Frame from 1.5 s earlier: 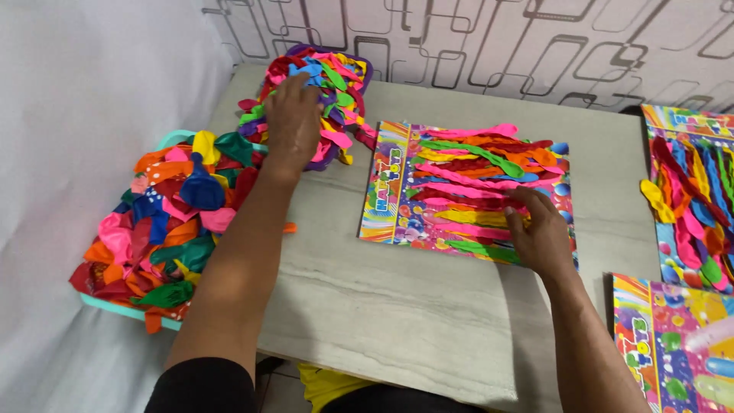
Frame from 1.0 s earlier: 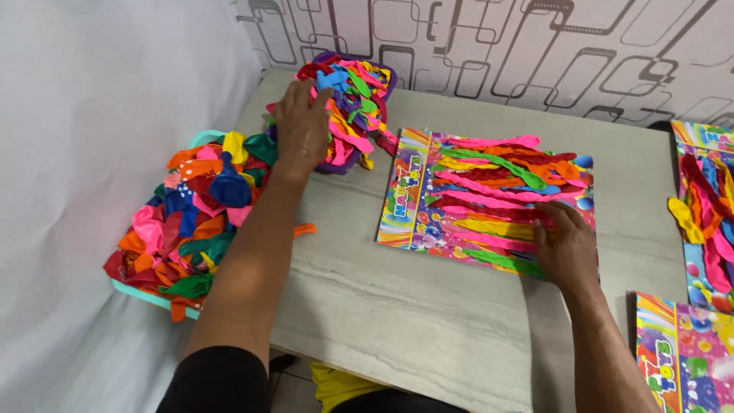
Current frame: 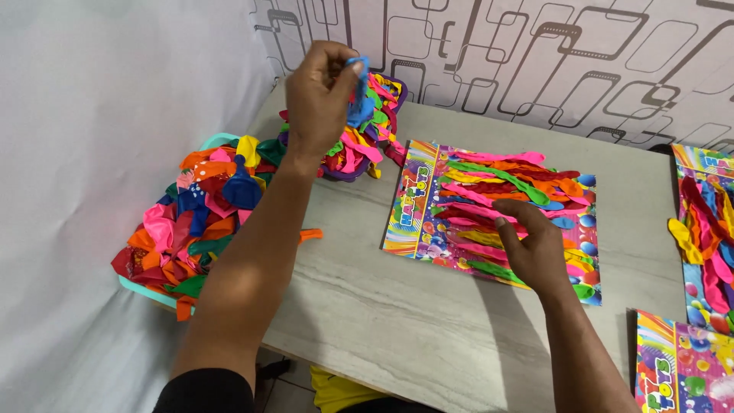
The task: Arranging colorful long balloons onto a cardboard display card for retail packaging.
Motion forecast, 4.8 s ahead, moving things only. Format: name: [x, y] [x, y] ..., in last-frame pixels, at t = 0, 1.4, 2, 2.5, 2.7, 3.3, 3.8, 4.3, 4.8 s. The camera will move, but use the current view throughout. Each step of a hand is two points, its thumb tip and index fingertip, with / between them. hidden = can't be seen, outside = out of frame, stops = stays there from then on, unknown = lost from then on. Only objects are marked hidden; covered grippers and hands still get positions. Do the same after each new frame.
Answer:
blue long balloon: [360, 94] [627, 215] [549, 272] [544, 271] [547, 271] [544, 273] [546, 272] [546, 270] [510, 263]
left hand: [358, 64]/[356, 59] [442, 251]/[447, 242] [445, 254]/[446, 247] [451, 251]/[451, 243] [453, 253]/[453, 243] [453, 251]/[454, 242] [455, 249]/[454, 241] [455, 251]/[453, 243] [442, 251]/[444, 244]
right hand: [498, 220]/[494, 206] [613, 219]/[619, 215] [474, 259]/[474, 249] [471, 262]/[471, 261] [470, 261]/[470, 257] [466, 265]/[467, 263] [465, 263]/[467, 261] [468, 261]/[469, 251] [513, 274]/[505, 257]

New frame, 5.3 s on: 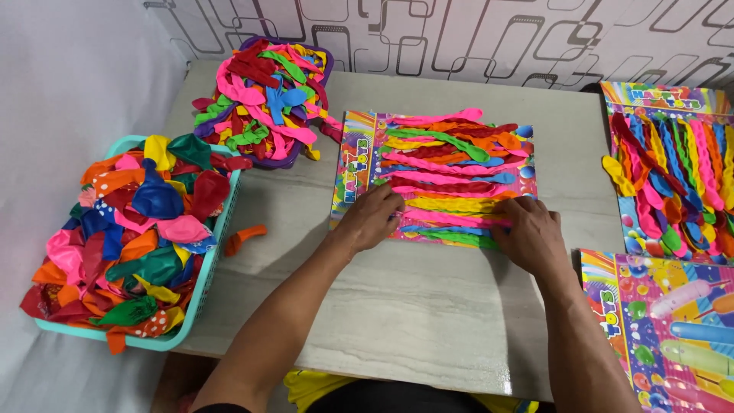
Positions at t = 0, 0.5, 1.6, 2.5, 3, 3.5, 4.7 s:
yellow long balloon: [456, 237] [456, 237] [485, 226] [461, 221] [448, 217] stops
left hand: [397, 219]/[401, 214] [403, 213]/[406, 213] [380, 226]/[385, 216] [382, 241]/[385, 216] [388, 233]/[386, 213] [386, 229]/[380, 216] [219, 57]/[231, 44]
right hand: [497, 227]/[496, 216] [508, 204]/[502, 200] [500, 232]/[503, 219] [482, 232]/[476, 214] [456, 241]/[466, 216] [458, 235]/[468, 204] [461, 236]/[471, 206]

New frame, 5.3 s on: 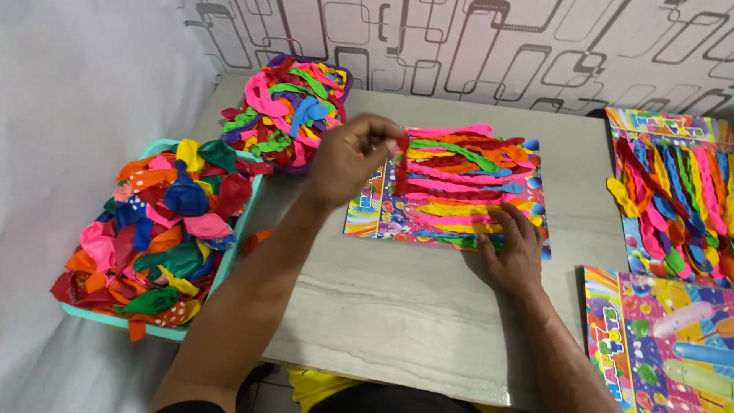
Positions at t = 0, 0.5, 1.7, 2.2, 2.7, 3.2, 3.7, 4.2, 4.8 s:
dark red long balloon: [401, 164] [445, 219] [501, 233] [492, 233] stops
left hand: [395, 143]/[402, 128] [440, 214]/[444, 202] [399, 234]/[394, 227] [393, 226]/[397, 218] [395, 222]/[397, 216] [398, 220]/[398, 213] stops
right hand: [483, 237]/[489, 214] [442, 236]/[446, 207] [424, 237]/[422, 231] [416, 214]/[417, 208] stops

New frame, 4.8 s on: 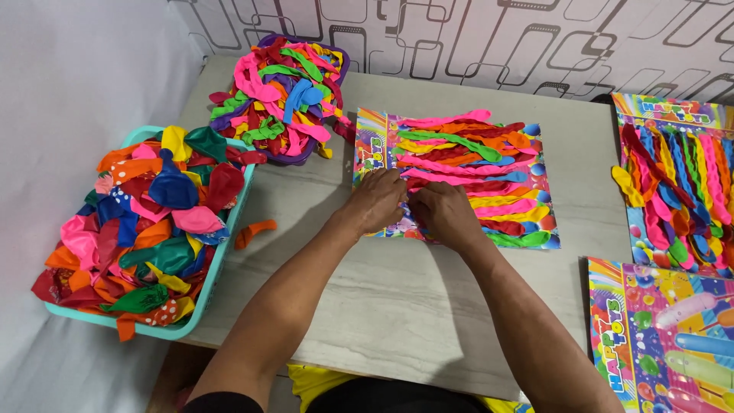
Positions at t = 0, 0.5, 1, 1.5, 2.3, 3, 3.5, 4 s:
dark red long balloon: [495, 225] [491, 223] [490, 221] [491, 221] [469, 215] [469, 209] [471, 202] [465, 204]
right hand: [415, 205]/[413, 204] [418, 207]/[414, 189] [421, 213]/[411, 207] [428, 208]/[422, 197] [509, 221]/[511, 216] [523, 198]/[524, 195] [536, 202]/[538, 197] [535, 212]/[550, 195]

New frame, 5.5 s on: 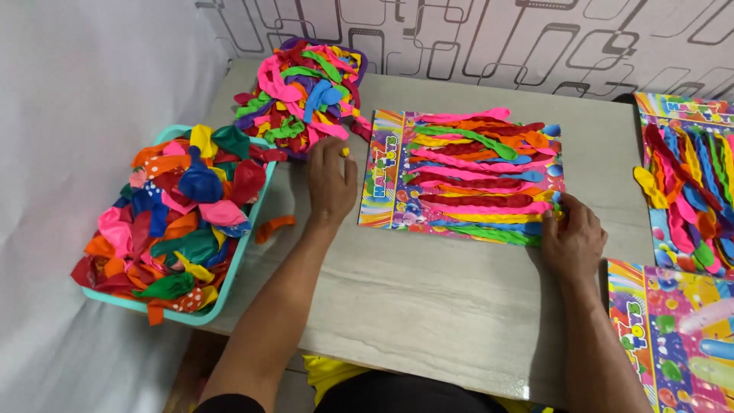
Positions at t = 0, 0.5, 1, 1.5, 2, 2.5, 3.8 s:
blue long balloon: [317, 96] [317, 96] [332, 88] [486, 224] [462, 241] [452, 240] [450, 245]
left hand: [350, 154]/[348, 144] [336, 144]/[314, 120] [323, 92]/[330, 82] [476, 197]/[478, 192] [402, 222]/[404, 211] [405, 215]/[405, 211] [412, 215]/[409, 206]
right hand: [548, 213]/[562, 197] [545, 216]/[560, 197] [550, 212]/[564, 195] [479, 200]/[496, 145] [457, 203]/[453, 197] [437, 207]/[430, 201] [427, 208]/[426, 201]

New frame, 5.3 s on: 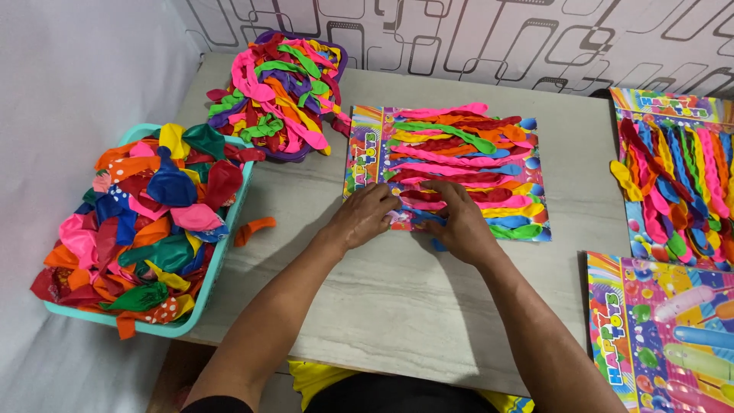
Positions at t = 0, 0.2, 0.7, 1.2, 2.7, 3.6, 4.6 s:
blue long balloon: [431, 223] [435, 224] [460, 216] [475, 212] [442, 221] stops
green twisted long balloon: [262, 128] [262, 128] [262, 128] [262, 128] [253, 123] [366, 143] [427, 211]
left hand: [388, 217]/[397, 211] [389, 217]/[399, 211] [387, 216]/[397, 209] [386, 213]/[398, 208] [284, 138]/[269, 122] [337, 132]/[346, 116] [385, 209]/[389, 201]
right hand: [426, 226]/[423, 185] [428, 232]/[424, 192] [509, 216]/[506, 203] [522, 206]/[527, 197] [508, 214]/[519, 192] [526, 192]/[535, 180] [461, 213]/[461, 205]

